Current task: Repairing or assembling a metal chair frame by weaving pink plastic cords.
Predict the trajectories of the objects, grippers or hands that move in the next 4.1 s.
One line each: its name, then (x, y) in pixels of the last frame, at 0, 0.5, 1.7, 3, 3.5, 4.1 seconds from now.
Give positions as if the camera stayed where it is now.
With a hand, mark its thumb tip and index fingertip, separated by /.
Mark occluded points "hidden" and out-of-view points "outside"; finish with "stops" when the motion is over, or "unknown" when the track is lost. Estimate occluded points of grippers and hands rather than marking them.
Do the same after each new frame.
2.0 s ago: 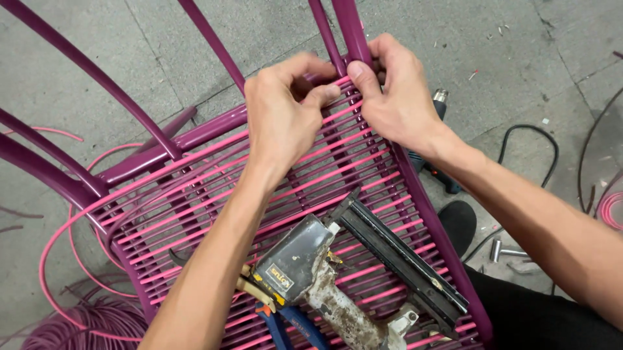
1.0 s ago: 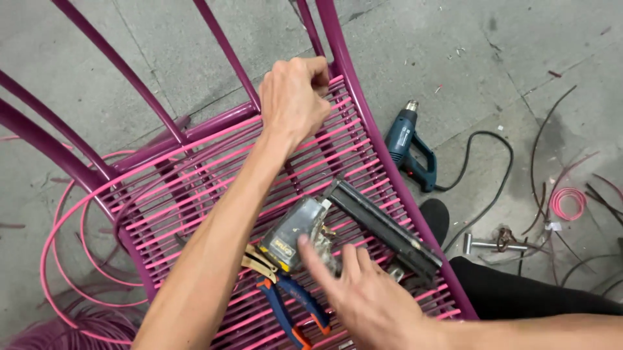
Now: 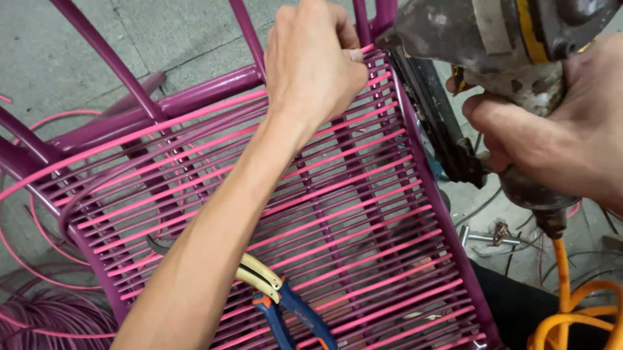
grey pneumatic nail gun: (501, 78) (497, 94) (495, 105) (353, 293) stops
long pink plastic cord: (165, 124) (155, 123) (161, 119) (166, 121) (158, 117) (125, 163)
left hand: (352, 55)/(348, 53) (348, 61)/(344, 50) (360, 40)/(350, 35) (357, 44)/(345, 45) (363, 47)/(332, 34) (218, 110)/(249, 93)
right hand: (475, 101)/(480, 110) (465, 119)/(462, 119) (465, 136)/(465, 122) (429, 31)/(419, 14) (372, 54)/(362, 33) (371, 42)/(363, 44)

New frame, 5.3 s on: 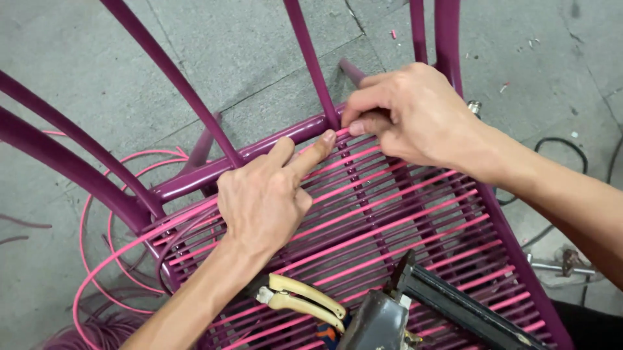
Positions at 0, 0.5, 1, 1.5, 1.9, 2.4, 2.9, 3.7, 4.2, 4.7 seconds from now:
teal and black heat gun: (474, 111) (474, 111) (474, 111) (474, 111) (474, 111) (477, 153) outside hidden hidden hidden
long pink plastic cord: (204, 204) (201, 207) (193, 208) (199, 208) (200, 207) (195, 199) (193, 193) (192, 190) (199, 186) (199, 192)
left hand: (297, 182)/(331, 132) (300, 187)/(325, 136) (302, 187)/(328, 139) (300, 191)/(324, 144) (301, 189)/(325, 140) (290, 177)/(319, 139) (280, 170)/(301, 138) (281, 168)/(292, 143) (288, 168)/(305, 140) (282, 160)/(293, 143)
right hand: (363, 126)/(351, 121) (374, 127)/(360, 116) (369, 131)/(353, 126) outside (472, 51)/(467, 60) (456, 200)/(449, 186) outside (582, 156)/(495, 230) outside/(541, 215) (549, 199)/(457, 242)

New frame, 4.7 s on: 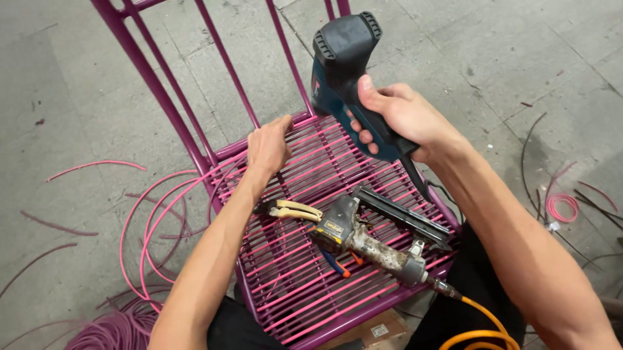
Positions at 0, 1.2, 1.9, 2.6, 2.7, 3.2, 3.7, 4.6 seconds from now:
teal and black heat gun: (350, 80) (372, 65) (333, 81) (369, 63) (377, 48) (423, 130) (405, 147) (405, 147)
left hand: (282, 140)/(289, 128) (282, 137)/(289, 127) (285, 135)/(284, 129) (285, 140)/(284, 126) (283, 139)/(285, 127) (274, 151)/(295, 123) (274, 154)/(295, 126) (294, 130)/(299, 123)
right hand: (361, 76)/(354, 117) (384, 66)/(375, 108) (360, 88)/(353, 127) (390, 83)/(379, 113) (406, 91)/(391, 101) (445, 164)/(445, 145) (414, 145)/(415, 145) (322, 124)/(320, 123)

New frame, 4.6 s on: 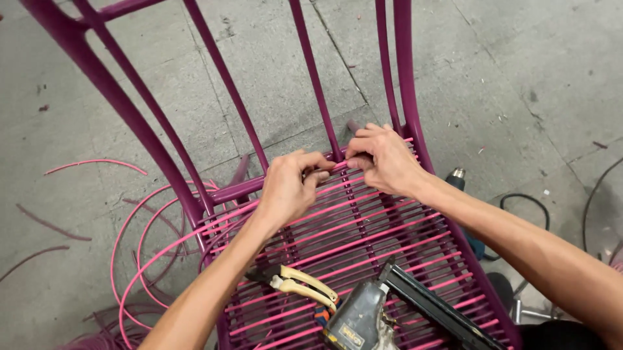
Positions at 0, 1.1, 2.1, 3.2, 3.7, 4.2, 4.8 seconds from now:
grey pneumatic nail gun: (385, 316) (385, 316) (411, 176) (396, 175) (394, 178) (401, 249) (387, 311)
long pink plastic cord: (238, 210) (234, 205) (221, 196) (217, 197) (222, 196) (229, 203) (231, 218)
left hand: (322, 173)/(330, 165) (320, 184)/(329, 168) (313, 185)/(321, 160) (310, 178)/(320, 155) (313, 181)/(323, 155) (307, 189)/(322, 165) (313, 179)/(309, 176)
right hand: (357, 163)/(356, 162) (376, 173)/(366, 148) (391, 196)/(392, 182) (378, 196)/(380, 187) (375, 196)/(374, 176) (380, 273)/(387, 254) (374, 230)/(380, 236)

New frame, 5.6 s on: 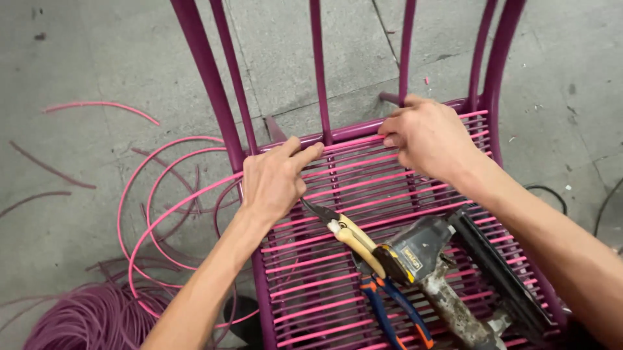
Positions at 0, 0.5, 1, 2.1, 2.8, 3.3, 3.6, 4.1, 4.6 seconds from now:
grey pneumatic nail gun: (446, 272) (446, 272) (446, 272) (446, 272) (505, 229) (377, 157) (363, 160) (373, 166) (369, 170)
long pink plastic cord: (238, 176) (237, 162) (232, 160) (226, 177) (217, 174) (214, 172) (214, 171) (217, 176) (223, 175)
right hand: (398, 144)/(384, 133) (349, 144)/(345, 139) (351, 145)/(347, 138) (346, 145)/(347, 139) (484, 266)/(489, 250) (368, 182)/(361, 172) (350, 179)/(349, 172) (353, 182)/(352, 173) (355, 187)/(347, 164)

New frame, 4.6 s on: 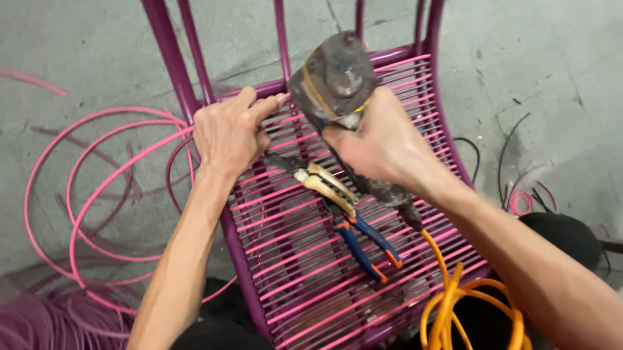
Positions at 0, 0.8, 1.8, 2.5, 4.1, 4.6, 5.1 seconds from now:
grey pneumatic nail gun: (346, 112) (477, 208) (507, 177) (534, 165) (488, 193) (561, 235) (561, 235)
long pink plastic cord: (189, 129) (185, 123) (227, 134) stops
red and white nail box: hidden hidden hidden hidden hidden (475, 177) (365, 145)
left hand: (259, 124)/(283, 99) (259, 110)/(280, 96) (398, 190)/(389, 145) (384, 194)/(367, 154) (366, 248)/(341, 237) (421, 151)/(429, 164) (325, 133)/(322, 123)
right hand: (332, 133)/(321, 113) (420, 202)/(435, 218) (465, 128)/(438, 133) (503, 120)/(462, 117) unknown

